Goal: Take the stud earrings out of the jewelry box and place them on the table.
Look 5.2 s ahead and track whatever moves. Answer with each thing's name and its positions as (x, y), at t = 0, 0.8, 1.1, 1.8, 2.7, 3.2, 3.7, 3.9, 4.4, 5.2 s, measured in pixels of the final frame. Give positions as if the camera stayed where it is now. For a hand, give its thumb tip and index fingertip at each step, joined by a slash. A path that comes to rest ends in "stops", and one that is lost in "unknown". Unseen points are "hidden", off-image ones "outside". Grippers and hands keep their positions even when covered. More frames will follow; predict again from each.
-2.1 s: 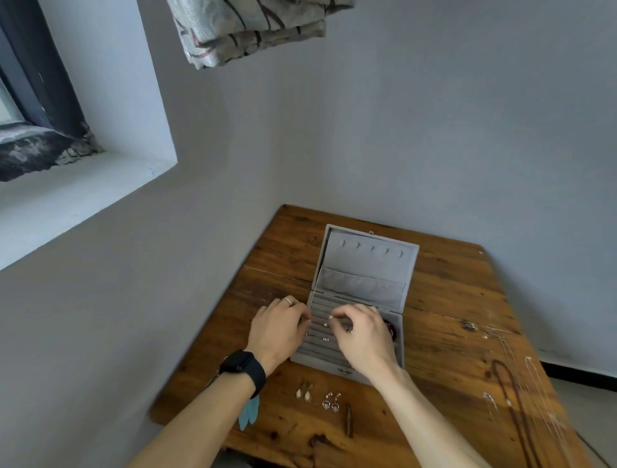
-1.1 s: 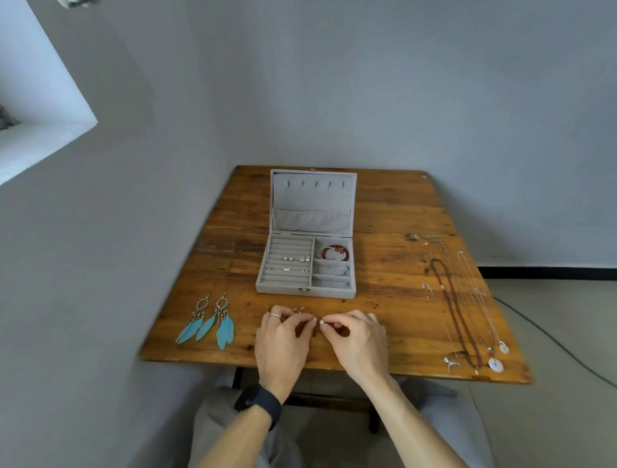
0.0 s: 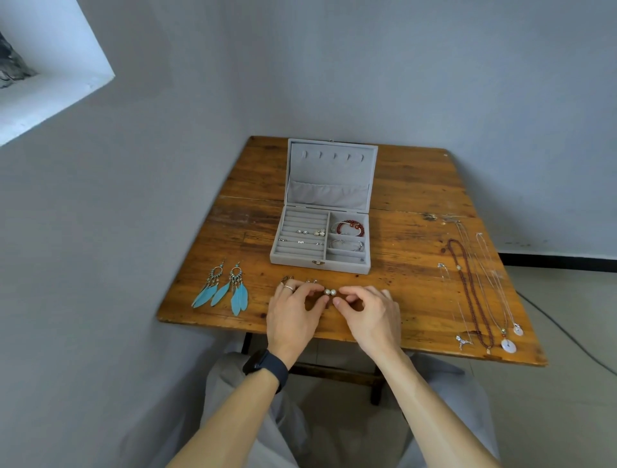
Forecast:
ornate cluster stud earring: (316, 233) hidden hidden (346, 269) (354, 292) stops
ornate cluster stud earring: (322, 234) hidden hidden (355, 272) (358, 293) stops
small pale bead stud earring: (300, 232) (300, 232) (300, 232) (300, 232) (300, 232) (300, 232) (300, 232) (300, 232) (293, 254) (280, 297)
small pale bead stud earring: (306, 232) (306, 232) (306, 232) (306, 232) (306, 232) (306, 232) (306, 232) (306, 232) (300, 255) (288, 301)
left hand: (324, 295)/(320, 286) (316, 222)/(318, 211) (317, 225)/(320, 225) (345, 261)/(343, 255) (354, 288)/(355, 275) (346, 279)/(346, 266) (287, 228)/(289, 217) (294, 225)/(297, 213) (298, 226)/(300, 221) (277, 295)/(280, 292)
right hand: (336, 298)/(339, 288) (328, 222)/(326, 215) (324, 227)/(321, 222) (357, 277)/(353, 273) (361, 295)/(361, 284) (364, 296)/(364, 280) (329, 237)/(326, 227) (314, 224)/(312, 217) (305, 228)/(300, 223) (289, 306)/(288, 304)

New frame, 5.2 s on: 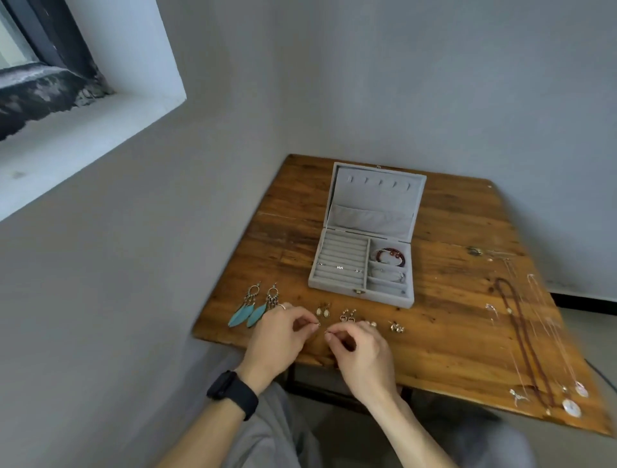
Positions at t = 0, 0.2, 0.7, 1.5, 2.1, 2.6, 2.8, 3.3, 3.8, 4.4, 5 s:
tiny dark stud earring: hidden hidden hidden hidden hidden hidden hidden hidden (292, 278) (344, 343) (341, 342)
left hand: (316, 323)/(320, 320) (314, 328)/(317, 325) (313, 328)/(316, 323) (312, 330)/(314, 324) (312, 331)/(312, 323) (311, 292)/(314, 284) (317, 261)/(320, 252) (316, 256)/(318, 253) (290, 274)/(292, 273) (344, 335)/(345, 330) (340, 338)/(341, 328)
right hand: (328, 336)/(327, 334) (328, 336)/(328, 330) (323, 336)/(326, 326) (326, 338)/(329, 328) (328, 339)/(330, 328) (342, 311)/(338, 299) (343, 277)/(341, 267) (330, 264)/(326, 253) (321, 262)/(321, 258) (358, 353)/(357, 348) (355, 351)/(358, 341)

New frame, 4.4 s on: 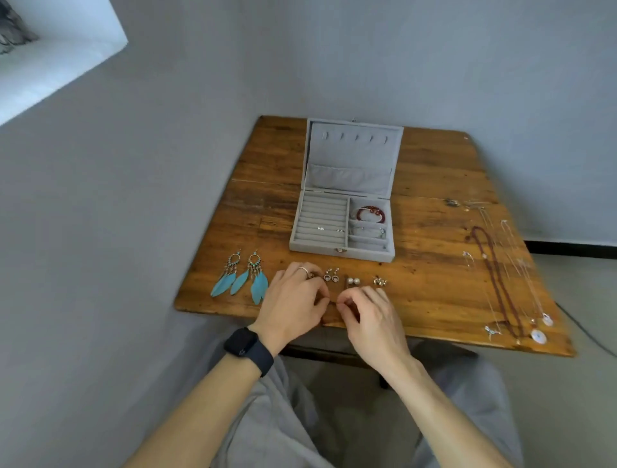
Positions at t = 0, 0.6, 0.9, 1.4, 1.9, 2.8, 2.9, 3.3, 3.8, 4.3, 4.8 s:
small silver stud earring: (319, 228) (319, 228) (319, 228) (319, 228) (319, 228) hidden hidden hidden (301, 242) (350, 295) (351, 301)
small silver stud earring: (323, 228) (323, 228) (323, 228) (323, 228) (323, 228) hidden hidden hidden hidden (368, 292) (355, 301)
left hand: (328, 293)/(329, 289) (325, 296)/(325, 287) (327, 293)/(327, 288) (327, 293)/(328, 288) (327, 292)/(329, 284) (317, 221)/(320, 214) (316, 221)/(320, 215) (318, 219)/(319, 216) (301, 241)/(300, 239) (347, 296)/(348, 292) (348, 300)/(347, 292)
right hand: (343, 308)/(342, 304) (340, 307)/(342, 298) (337, 302)/(338, 296) (335, 301)/(337, 293) (336, 304)/(337, 292) (326, 229)/(324, 221) (326, 228)/(323, 221) (325, 225)/(320, 218) (320, 224)/(320, 223) (371, 297)/(368, 293) (356, 306)/(356, 297)

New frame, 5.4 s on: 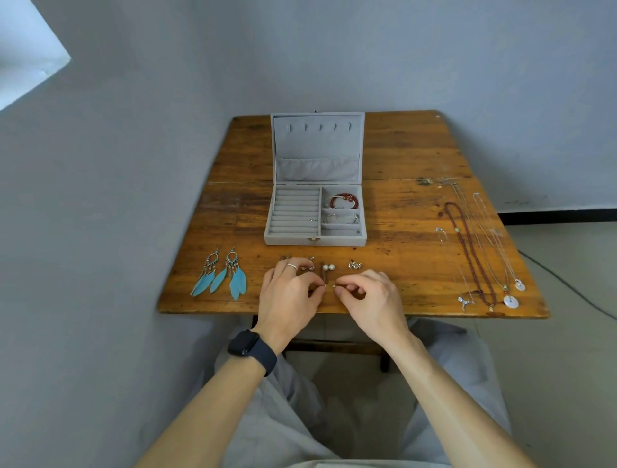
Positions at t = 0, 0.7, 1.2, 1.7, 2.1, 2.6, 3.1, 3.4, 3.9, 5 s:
tiny thin stud earring: hidden hidden hidden hidden hidden (293, 223) (281, 240) (333, 270) (350, 285) (349, 284)
tiny thin stud earring: hidden hidden hidden hidden hidden hidden (313, 213) (360, 274) (357, 285) (363, 285)
left hand: (320, 287)/(320, 281) (321, 284)/(321, 279) (315, 278)/(315, 270) (299, 221)/(301, 208) (310, 212)/(311, 206) (290, 219)/(292, 219) (276, 237)/(280, 235) (331, 267)/(330, 265) (347, 281)/(346, 277) (348, 279)/(346, 274)
right hand: (337, 289)/(337, 281) (333, 286)/(332, 280) (333, 289)/(334, 281) (327, 235)/(324, 224) (316, 217)/(315, 207) (313, 215)/(312, 208) (316, 216)/(314, 214) (363, 279)/(359, 275) (357, 287)/(359, 280) (363, 288)/(365, 283)

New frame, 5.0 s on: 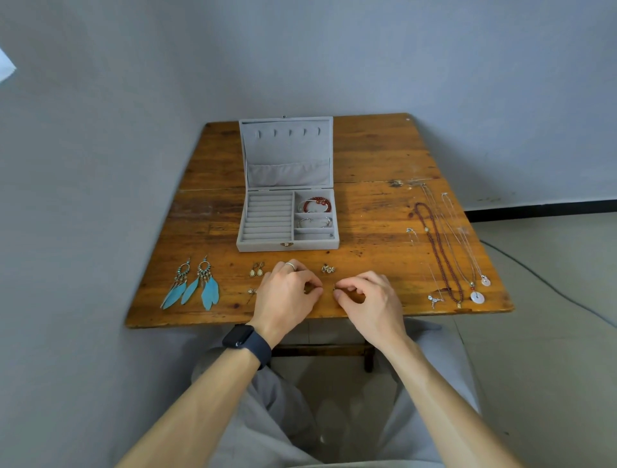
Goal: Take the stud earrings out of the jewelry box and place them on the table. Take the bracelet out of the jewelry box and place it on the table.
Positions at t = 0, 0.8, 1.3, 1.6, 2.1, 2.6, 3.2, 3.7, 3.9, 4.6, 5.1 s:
silver bangle bracelet: (315, 206) (315, 206) (315, 206) (315, 206) (315, 206) (315, 206) (315, 206) (315, 206) (315, 206) (307, 204) (368, 249)
left hand: (321, 284)/(319, 279) (324, 283)/(324, 279) (325, 284)/(324, 280) (326, 283)/(325, 280) (326, 282)/(326, 279) (325, 282)/(325, 278) (304, 279)/(305, 270) (292, 235)/(295, 222) (293, 216)/(293, 200) (278, 210)/(274, 194) (307, 194)/(299, 197)
right hand: (336, 292)/(338, 286) (336, 290)/(337, 284) (333, 287)/(332, 281) (332, 288)/(333, 281) (332, 288)/(333, 283) (332, 289)/(333, 282) (336, 294)/(335, 282) (333, 235)/(330, 226) (327, 211)/(325, 205) (315, 194)/(316, 194) (377, 245)/(377, 241)

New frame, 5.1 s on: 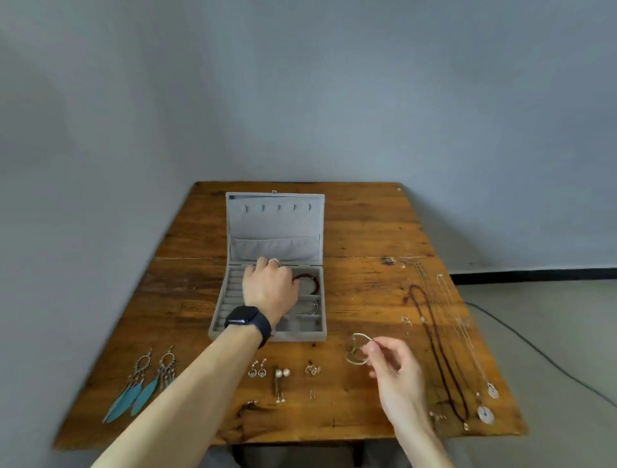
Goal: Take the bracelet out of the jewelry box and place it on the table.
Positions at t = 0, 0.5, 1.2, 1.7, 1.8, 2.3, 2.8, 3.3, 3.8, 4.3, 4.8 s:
silver bangle bracelet: (360, 348) (368, 363) (369, 365) (366, 364) (365, 362) (352, 306) (355, 306) (353, 306) hidden hidden hidden
red beaded bracelet: (305, 284) (305, 281) (359, 279) (355, 282) (353, 281) (353, 281) (353, 281) (353, 281) (353, 281) (353, 281) hidden
left hand: (293, 275)/(285, 275) (293, 269)/(289, 268) (350, 265)/(345, 268) (350, 263)/(337, 267) (345, 262)/(334, 265) (274, 303)/(263, 281) (273, 300)/(263, 278) (272, 301)/(262, 277) (264, 302)/(259, 279) stops
right hand: (370, 345)/(370, 340) (378, 361)/(380, 356) (377, 361)/(380, 355) (374, 361)/(378, 356) (374, 361)/(377, 355) (363, 299)/(365, 295) (369, 299)/(374, 299) (367, 295)/(378, 292) (301, 298)/(295, 294) (284, 304)/(284, 300) (300, 282)/(298, 285)

